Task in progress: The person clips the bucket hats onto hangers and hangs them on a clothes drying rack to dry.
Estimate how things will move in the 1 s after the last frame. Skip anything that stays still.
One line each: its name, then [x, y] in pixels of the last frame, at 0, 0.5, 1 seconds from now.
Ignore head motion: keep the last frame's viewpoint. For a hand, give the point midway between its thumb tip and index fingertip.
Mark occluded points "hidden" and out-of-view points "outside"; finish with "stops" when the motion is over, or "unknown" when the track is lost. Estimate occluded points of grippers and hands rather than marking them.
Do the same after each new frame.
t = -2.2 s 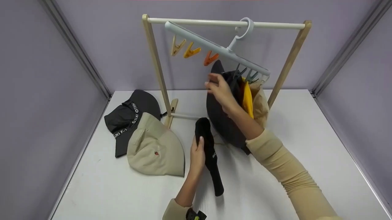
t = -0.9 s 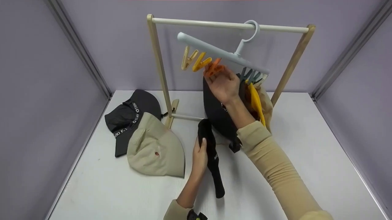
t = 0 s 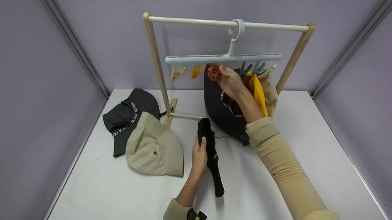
black bucket hat: [211, 152] [209, 145] [211, 124]
left hand: [202, 133] [198, 126] [200, 104]

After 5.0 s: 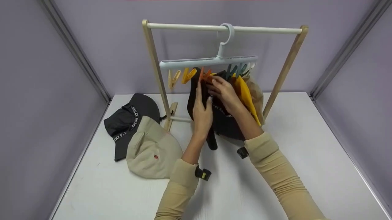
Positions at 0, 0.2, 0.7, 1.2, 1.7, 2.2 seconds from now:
black bucket hat: [203, 100] [203, 98] [196, 97] stops
left hand: [203, 89] [204, 94] [193, 116] [151, 143] [124, 169] [133, 173]
right hand: [209, 78] [210, 84] [212, 108] [191, 140] [188, 162] [184, 169]

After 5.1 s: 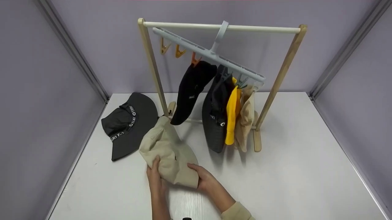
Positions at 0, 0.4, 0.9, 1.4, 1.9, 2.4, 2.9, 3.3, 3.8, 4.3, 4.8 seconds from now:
beige bucket hat with strawberry logo: [168, 154] [169, 154] [168, 156] [170, 154] [169, 156] [171, 154] [172, 152] [171, 149] [171, 147] [169, 143] [177, 142]
left hand: [156, 153] [156, 156] [150, 160] [153, 156] [148, 158] [153, 153] [158, 149] [158, 139] [156, 132] [154, 125] [162, 122]
right hand: [185, 165] [187, 167] [187, 168] [187, 169] [188, 169] [188, 169] [187, 167] [184, 165] [184, 162] [188, 156] [181, 97]

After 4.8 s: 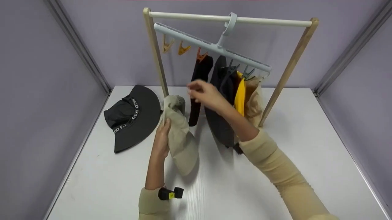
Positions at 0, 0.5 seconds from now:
beige bucket hat with strawberry logo: [181, 136] [193, 133]
left hand: [166, 115] [182, 113]
right hand: [187, 90] [186, 60]

